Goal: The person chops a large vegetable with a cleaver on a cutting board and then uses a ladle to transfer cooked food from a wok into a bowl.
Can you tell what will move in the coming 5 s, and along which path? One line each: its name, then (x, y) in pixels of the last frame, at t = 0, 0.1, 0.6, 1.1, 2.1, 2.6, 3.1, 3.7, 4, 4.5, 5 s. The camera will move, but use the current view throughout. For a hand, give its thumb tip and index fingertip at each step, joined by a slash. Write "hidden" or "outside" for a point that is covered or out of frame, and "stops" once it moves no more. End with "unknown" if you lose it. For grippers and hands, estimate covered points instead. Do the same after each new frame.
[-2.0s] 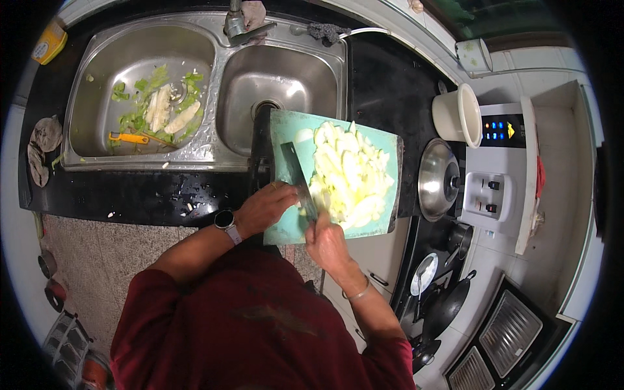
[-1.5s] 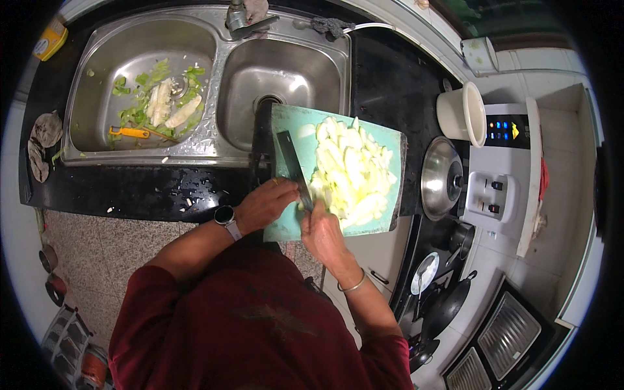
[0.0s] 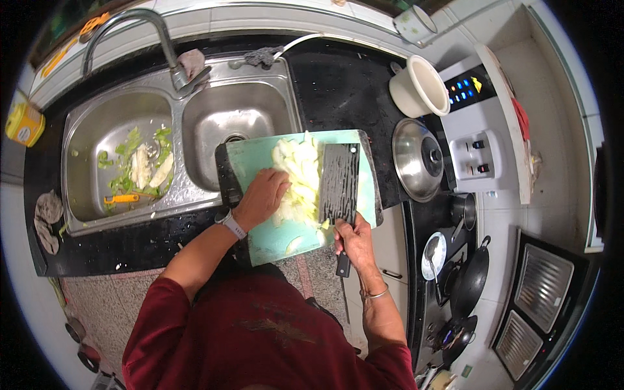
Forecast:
cleaver with black handle: (339, 193) (343, 192) (346, 192) (300, 193) (390, 218) (368, 204) (361, 190) (364, 199) stops
sliced pale green vegetable: (299, 181) (303, 179) (302, 180) (324, 178) (324, 185) stops
left hand: (285, 186)/(285, 174) (296, 197)/(299, 180) (297, 229)/(303, 192) (311, 254)/(337, 226) (278, 211)/(287, 186) (274, 187)/(278, 173) (276, 171)/(292, 150) (333, 183)/(331, 183) (375, 271)/(378, 269) (372, 252)/(371, 245) (405, 240)/(402, 233)
right hand: (339, 221)/(341, 225) (342, 220)/(342, 224) (342, 223)/(344, 226) (331, 252)/(337, 240) (382, 254)/(386, 251) (366, 232)/(363, 234) (349, 217)/(362, 209) (384, 285)/(383, 277) (406, 302)/(404, 298) (423, 289)/(424, 285) (440, 292)/(447, 287)

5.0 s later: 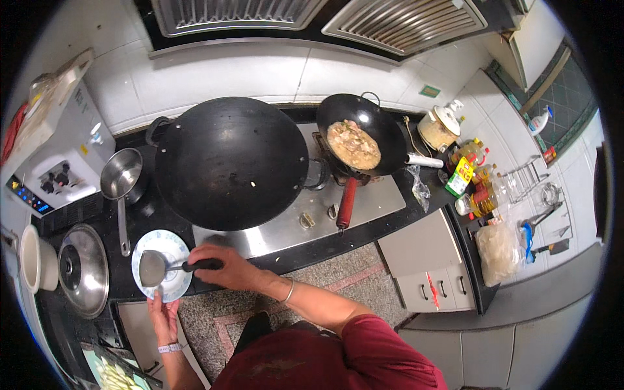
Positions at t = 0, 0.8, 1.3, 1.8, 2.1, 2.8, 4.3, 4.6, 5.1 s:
metal spatula ladle with black handle: (175, 267) (412, 157) (396, 133) (385, 115) (400, 131) (382, 129) (402, 148) (391, 138) (377, 119)
white bowl with blue floral pattern: (162, 266) (165, 278) (217, 301) (224, 281) (213, 283) (207, 281) (218, 287) (213, 291) (192, 323)
left hand: (156, 292)/(155, 285) (164, 308)/(153, 302) (211, 340)/(199, 335) (218, 322)/(196, 318) (209, 326)/(196, 323) (205, 328)/(193, 322) (228, 322)/(203, 320) (220, 331)/(201, 330) (197, 359)/(179, 368)
right hand: (199, 274)/(191, 262) (427, 143)/(428, 147) (417, 124)/(412, 126) (401, 105)/(396, 109) (415, 113)/(412, 118) (403, 112)/(398, 115) (423, 110)/(421, 115) (413, 112)/(410, 115) (391, 116)/(387, 118)

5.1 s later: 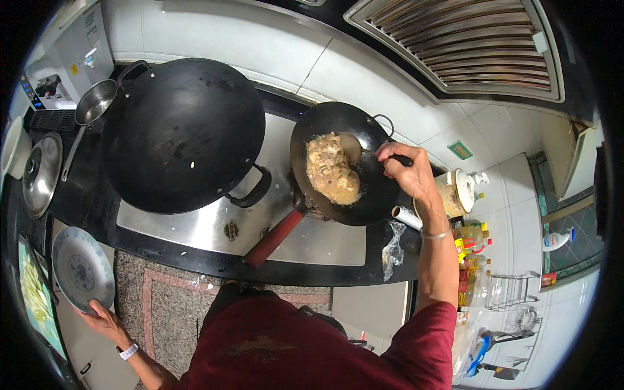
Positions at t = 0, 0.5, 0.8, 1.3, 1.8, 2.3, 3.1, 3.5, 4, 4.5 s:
metal spatula ladle with black handle: (369, 152) (373, 206) (365, 214) (351, 177) (383, 167) (371, 196) (399, 193) (353, 185) (363, 168) (375, 188)
white bowl with blue floral pattern: (83, 270) (93, 222) (160, 205) (290, 197) (311, 187) (329, 180) (311, 171) (281, 170) (292, 176) (318, 177)
cooked meat pieces in sauce: (331, 169) (330, 165) (330, 165) (331, 150) (358, 144) (340, 174) (305, 170) (272, 170) (285, 175) (319, 173)
left hand: (87, 301)/(72, 299) (86, 263)/(80, 249) (131, 251)/(127, 228) (264, 215)/(257, 193) (293, 196)/(283, 176) (310, 186)/(303, 170) (284, 182)/(279, 165) (249, 184)/(245, 168) (266, 184)/(262, 170) (296, 180)/(294, 165)
right hand: (389, 156)/(383, 156) (426, 199)/(416, 200) (404, 230)/(396, 221) (368, 203)/(371, 190) (409, 205)/(411, 192) (413, 240)/(413, 217) (430, 223)/(429, 205) (370, 208)/(372, 196) (387, 205)/(391, 189) (416, 238)/(419, 213)

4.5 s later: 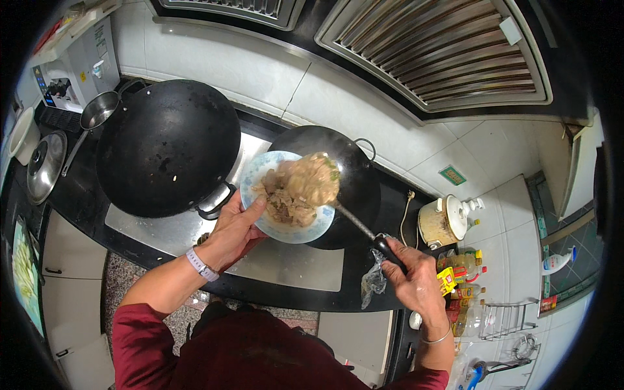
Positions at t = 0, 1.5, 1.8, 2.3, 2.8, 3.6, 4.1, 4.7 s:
metal spatula ladle with black handle: (344, 212) (343, 154) (365, 191) (323, 198) (344, 189) (352, 208) (377, 197) (333, 237)
white bowl with blue floral pattern: (287, 198) (225, 205) (233, 205) (237, 206) (250, 203) (285, 204) (287, 203) (229, 191)
cooked meat pieces in sauce: (291, 195) (222, 206) (230, 205) (232, 206) (247, 203) (287, 204) (288, 202) (226, 191)
left hand: (263, 199)/(265, 185) (185, 218)/(191, 202) (193, 214)/(200, 199) (197, 215)/(204, 200) (215, 206)/(222, 196) (256, 203)/(264, 193) (259, 203)/(264, 190) (185, 198)/(193, 185)
right hand: (386, 265)/(391, 239) (373, 163)/(365, 155) (408, 199)/(394, 187) (347, 223)/(349, 210) (375, 222)/(376, 207) (417, 263)/(410, 233) (439, 263)/(440, 233) (377, 241)/(375, 238)

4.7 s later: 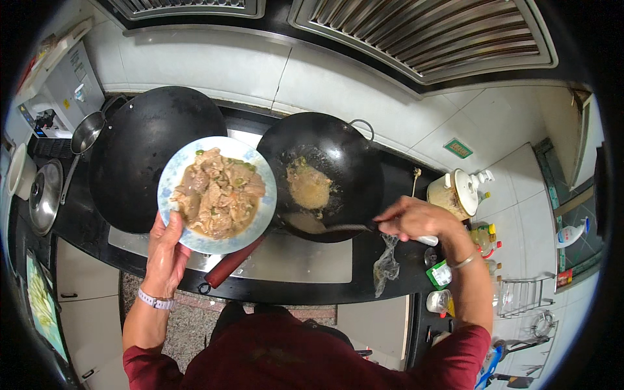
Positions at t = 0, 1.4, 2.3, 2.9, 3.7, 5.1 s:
metal spatula ladle with black handle: (333, 228) (370, 224) (334, 166) (325, 178) (337, 228) (315, 156)
white bowl with blue floral pattern: (217, 195) (217, 198) (240, 198) (257, 196) (215, 197) (236, 195)
cooked meat pieces in sauce: (217, 194) (218, 198) (240, 197) (257, 196) (216, 197) (237, 194)
left hand: (174, 210)/(182, 195) (172, 213)/(183, 197) (201, 206)/(211, 192) (222, 203)/(229, 186) (174, 211)/(183, 195) (195, 204)/(206, 189)
right hand: (381, 228)/(379, 225) (418, 224)/(410, 212) (375, 201)/(373, 184) (431, 257)/(409, 223) (384, 234)/(384, 228) (387, 210)/(380, 185)

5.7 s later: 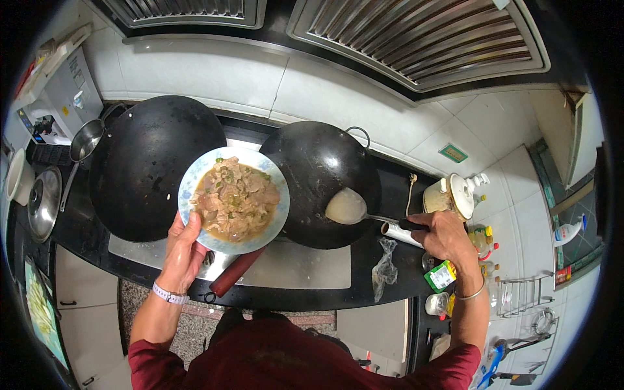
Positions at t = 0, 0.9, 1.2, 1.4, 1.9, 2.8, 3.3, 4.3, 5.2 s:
metal spatula ladle with black handle: (371, 216) (333, 199) (314, 165) (319, 150) (343, 175) (315, 222) stops
white bowl with blue floral pattern: (234, 200) (221, 205) (225, 207) (228, 205) (223, 208) (94, 275) (83, 262) (94, 246) (95, 238)
cooked meat pieces in sauce: (235, 200) (222, 206) (225, 207) (229, 205) (224, 208) (95, 275) (84, 262) (94, 246) (96, 239)
left hand: (193, 211)/(203, 196) (177, 222)/(188, 206) (184, 221)/(192, 205) (188, 218)/(196, 202) (182, 217)/(195, 202) (78, 305)/(83, 287) (69, 279)/(76, 266) (82, 260)/(88, 250) (87, 254)/(92, 245)
right hand: (420, 236)/(414, 220) (365, 220)/(364, 209) (349, 195)/(349, 181) (372, 197)/(371, 174) (410, 252)/(414, 224) (338, 294)/(337, 283) outside/(152, 376) (90, 329)/(89, 310) (149, 250)/(153, 239)

